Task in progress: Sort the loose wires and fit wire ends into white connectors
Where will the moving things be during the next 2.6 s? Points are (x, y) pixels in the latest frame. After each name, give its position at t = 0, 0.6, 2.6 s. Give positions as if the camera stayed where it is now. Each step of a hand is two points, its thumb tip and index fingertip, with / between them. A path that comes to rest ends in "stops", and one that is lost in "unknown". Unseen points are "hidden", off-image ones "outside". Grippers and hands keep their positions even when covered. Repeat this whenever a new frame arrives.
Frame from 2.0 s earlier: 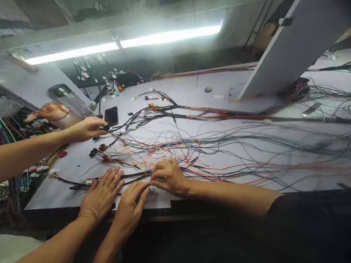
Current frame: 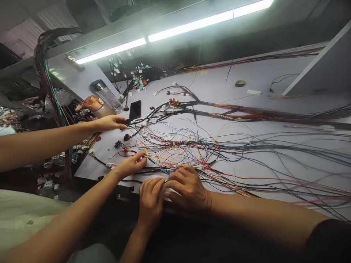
left hand: (140, 155)/(143, 164) (140, 168)/(147, 164) (159, 182)/(164, 174)
right hand: (165, 194)/(168, 187) (171, 203)/(166, 195) (169, 203)/(169, 195)

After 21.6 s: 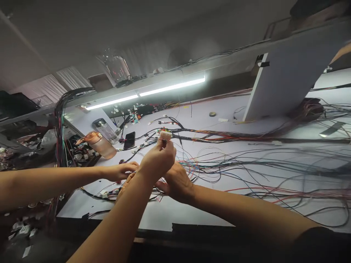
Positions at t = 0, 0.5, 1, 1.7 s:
harness of loose multicolored wires: (195, 179) (171, 182) (170, 183) (173, 185)
left hand: (161, 153)/(167, 152) (147, 148)/(146, 155) unknown
right hand: (154, 182)/(155, 174) (150, 162)/(153, 165) (147, 161)/(150, 162) (151, 166)/(154, 165)

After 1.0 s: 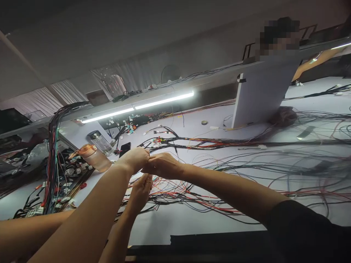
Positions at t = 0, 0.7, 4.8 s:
harness of loose multicolored wires: (167, 191) (170, 194) (169, 183)
right hand: (144, 171)/(146, 172) (148, 176)/(151, 174) (199, 177)/(194, 171)

